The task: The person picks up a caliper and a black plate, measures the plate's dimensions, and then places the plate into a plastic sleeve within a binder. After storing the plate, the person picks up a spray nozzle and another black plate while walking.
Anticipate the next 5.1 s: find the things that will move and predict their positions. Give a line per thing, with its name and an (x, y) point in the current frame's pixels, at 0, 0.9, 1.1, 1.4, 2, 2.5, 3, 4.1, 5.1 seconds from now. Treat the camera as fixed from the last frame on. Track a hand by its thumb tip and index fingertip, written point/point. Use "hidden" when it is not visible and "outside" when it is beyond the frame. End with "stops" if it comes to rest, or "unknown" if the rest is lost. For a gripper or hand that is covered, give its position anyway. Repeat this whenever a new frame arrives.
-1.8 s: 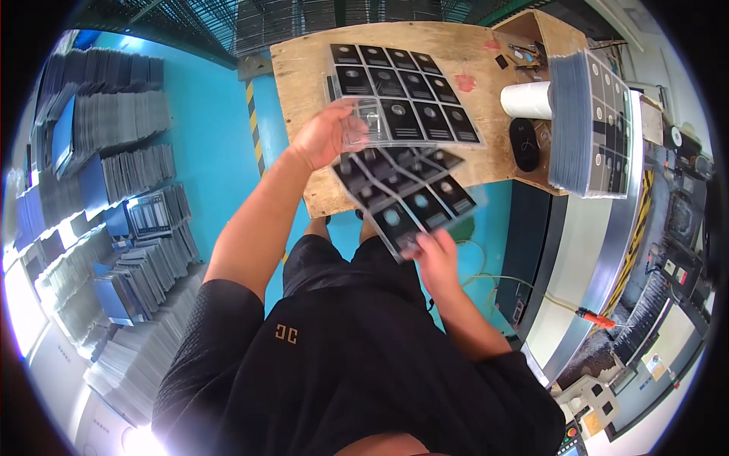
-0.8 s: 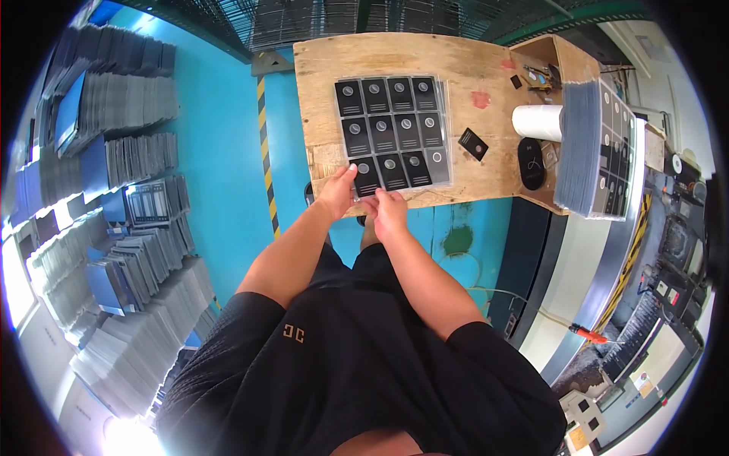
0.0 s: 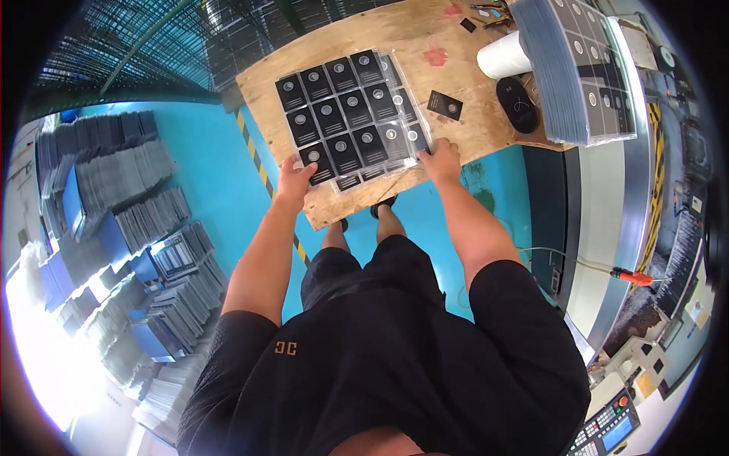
sheet of black plates with one corner missing: (342, 119) (329, 144) (348, 147) (325, 156) hidden hidden hidden hidden hidden
full sheet of black plates: (408, 131) (441, 126) (476, 110) (402, 115) (356, 143) (358, 144) (354, 148) stops
thin stack of black plate sheets: (347, 122) (332, 147) (351, 149) (329, 157) (357, 149) stops
small black plate with round hole and slots: hidden (412, 191) (457, 180) (361, 183) (326, 197) (335, 218) (371, 223) (338, 362) (342, 354)
orange air spray nozzle: (633, 277) (633, 277) (633, 277) (633, 277) (633, 277) (633, 277) (632, 292) (408, 372) (444, 373)
left hand: (316, 165)/(303, 156) (289, 198)/(288, 184) (319, 199)/(313, 188) (318, 201)/(318, 200) (322, 214)/(325, 210) (336, 216)/(340, 193) (359, 213)/(382, 193) (350, 362)/(324, 358) (326, 359)/(327, 354)
right hand: (422, 154)/(440, 146) (506, 165)/(503, 153) (550, 166)/(548, 149) (490, 158)/(486, 149) (327, 221)/(330, 201) (351, 249)/(357, 239) (618, 299)/(621, 304) (414, 398)/(420, 383) (447, 390)/(455, 371)

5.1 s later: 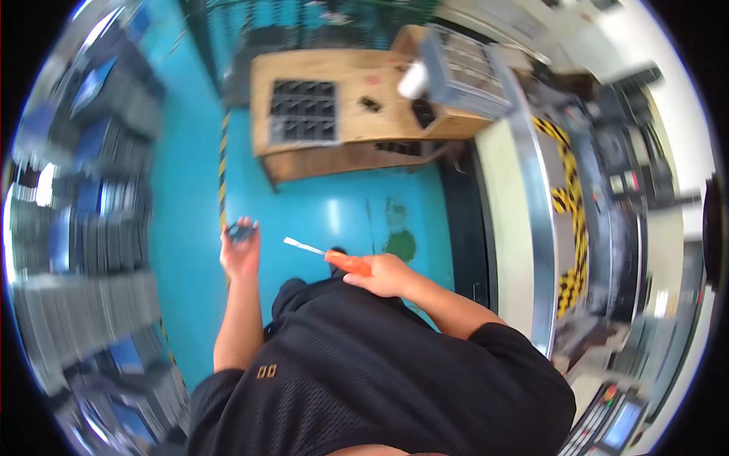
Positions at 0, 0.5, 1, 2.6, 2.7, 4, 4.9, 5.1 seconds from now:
small black plate with round hole and slots: (240, 233) (300, 218) (298, 197) (123, 15) (127, 11) outside outside outside
orange air spray nozzle: (346, 263) (416, 243) (568, 254) hidden hidden hidden hidden hidden
left hand: (223, 231)/(227, 223) (291, 203)/(292, 204) (287, 173)/(303, 172) (113, 24)/(125, 19) (117, 19)/(129, 14) outside outside outside
right hand: (349, 282)/(360, 273) (414, 263)/(416, 260) (559, 248)/(563, 258) (129, 7)/(130, 9) (133, 2)/(134, 4) outside outside outside

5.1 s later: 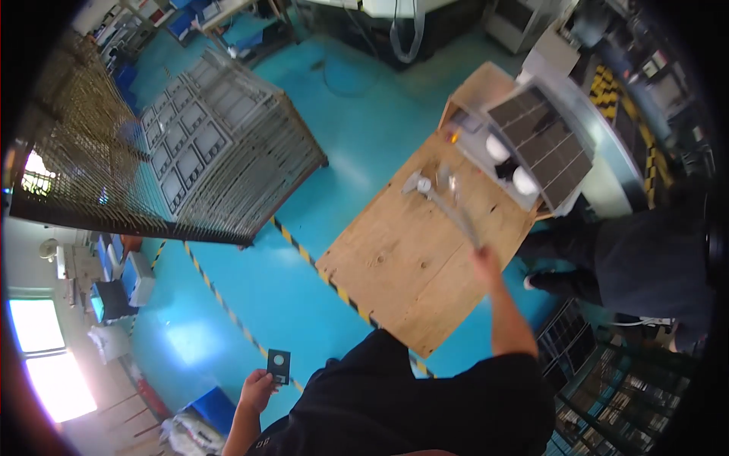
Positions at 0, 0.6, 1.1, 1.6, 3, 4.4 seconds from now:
small black plate with round hole and slots: (278, 366) (263, 382) (245, 409) (258, 414) (236, 412) (232, 416)
steel dial caliper: (461, 211) outside hidden hidden outside outside
left hand: (269, 374)/(272, 374) (255, 389)/(256, 387) (239, 414)/(238, 414) (250, 419)/(254, 419) (234, 417)/(235, 416) (227, 419)/(225, 414)
right hand: (469, 248)/(475, 255) (351, 366)/(357, 357) (311, 411)/(322, 399) (283, 416)/(292, 413) (257, 420)/(260, 412) (263, 416)/(268, 413)

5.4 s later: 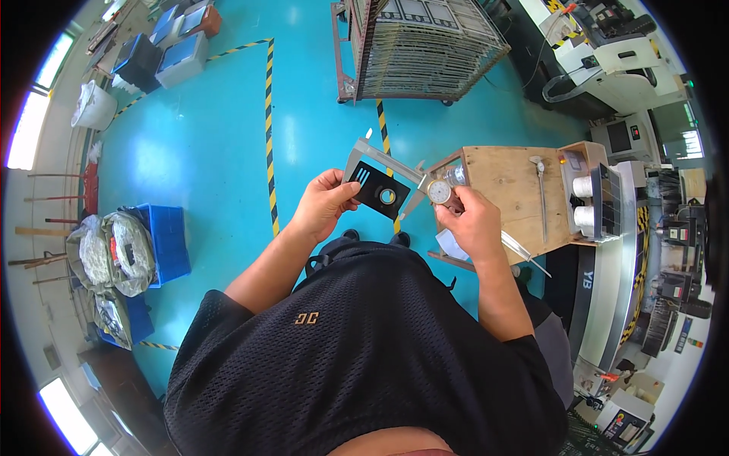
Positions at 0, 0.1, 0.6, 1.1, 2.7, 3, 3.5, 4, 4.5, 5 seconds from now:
small black plate with round hole and slots: (378, 190) (379, 191) (382, 193) (384, 194) (504, 164) (455, 155) (409, 173) (416, 172) (348, 181) (341, 204)
steel dial caliper: (447, 196) (447, 197) (447, 201) (449, 203) (512, 201) (551, 196) stops
steel dial caliper: (542, 195) (542, 195) (542, 195) (542, 195) (542, 195) (540, 193) (537, 189) (513, 167) (456, 197) (414, 189)
left hand: (356, 184)/(352, 181) (357, 184)/(353, 181) (359, 184)/(356, 180) (361, 185)/(361, 185) (498, 165)/(495, 162) (455, 156)/(448, 154) (409, 175)/(404, 174) (409, 168)/(405, 165) (327, 182)/(331, 182) (314, 202)/(317, 200)
right hand: (442, 206)/(455, 200) (441, 206)/(454, 198) (438, 212)/(454, 198) (440, 213)/(455, 199) (498, 192)/(495, 193) (545, 182)/(547, 186) (543, 178)/(548, 178) (516, 165)/(514, 175) (453, 205)/(457, 199) (411, 202)/(417, 190)

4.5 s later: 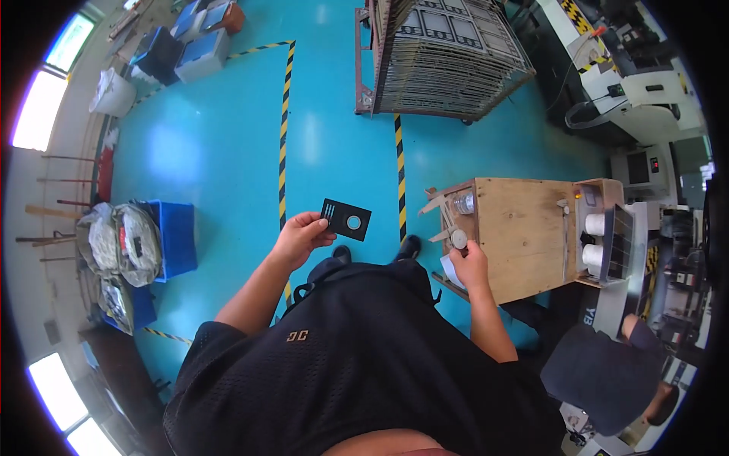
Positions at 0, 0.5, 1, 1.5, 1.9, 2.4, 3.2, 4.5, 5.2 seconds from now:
small black plate with round hole and slots: (345, 219) (334, 246) (318, 243) (316, 243) (318, 242) (317, 241) (311, 239) (311, 230) (315, 234)
steel dial caliper: (458, 237) (407, 237) (382, 265) (378, 262) (377, 264) (375, 262) (368, 263) (365, 267) (358, 270)
left hand: (323, 219)/(328, 218) (307, 241)/(310, 240) (296, 242)/(296, 244) (293, 238)/(293, 241) (295, 238)/(294, 242) (295, 236)/(292, 240) (311, 251)/(315, 246) (296, 235)/(291, 212) (302, 237)/(299, 221)
right hand: (452, 247)/(459, 240) (403, 252)/(413, 238) (378, 272)/(383, 255) (367, 269)/(377, 238) (368, 268)/(378, 238) (370, 265)/(378, 237) (363, 265)/(374, 234) (368, 264)/(378, 247) (356, 259)/(368, 237)

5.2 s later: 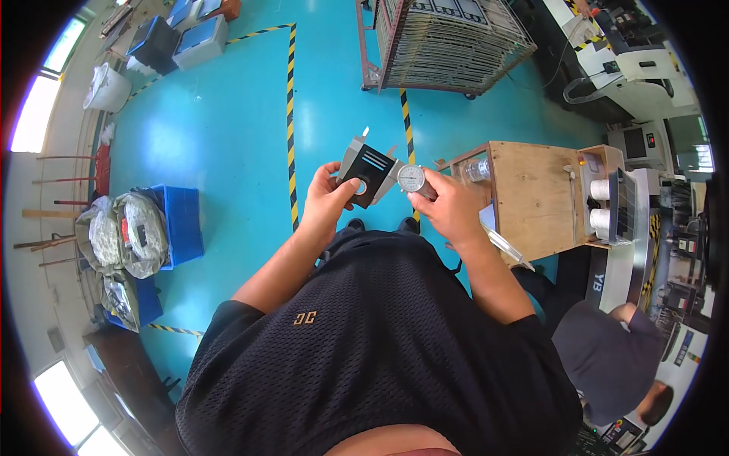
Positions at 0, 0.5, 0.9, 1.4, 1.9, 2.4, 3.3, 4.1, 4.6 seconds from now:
small black plate with round hole and slots: (366, 176) (368, 177) (370, 178) (370, 189) (498, 158) (460, 170) (423, 227) (341, 424) outside
steel dial caliper: (431, 192) (436, 194) (441, 196) (468, 198) (540, 224) (568, 210) (572, 190) hidden hidden
left hand: (353, 178)/(346, 165) (361, 181)/(355, 179) (362, 182)/(357, 181) (360, 186)/(360, 185) (493, 158)/(490, 160) (460, 170)/(454, 165) (422, 233)/(412, 226) (334, 430)/(334, 428) outside
right hand: (413, 195)/(421, 174) (416, 196)/(425, 179) (418, 197)/(428, 182) (428, 199)/(435, 186) (481, 210)/(482, 209) (544, 192)/(547, 192) (488, 193)/(483, 188) (318, 313)/(316, 303) outside

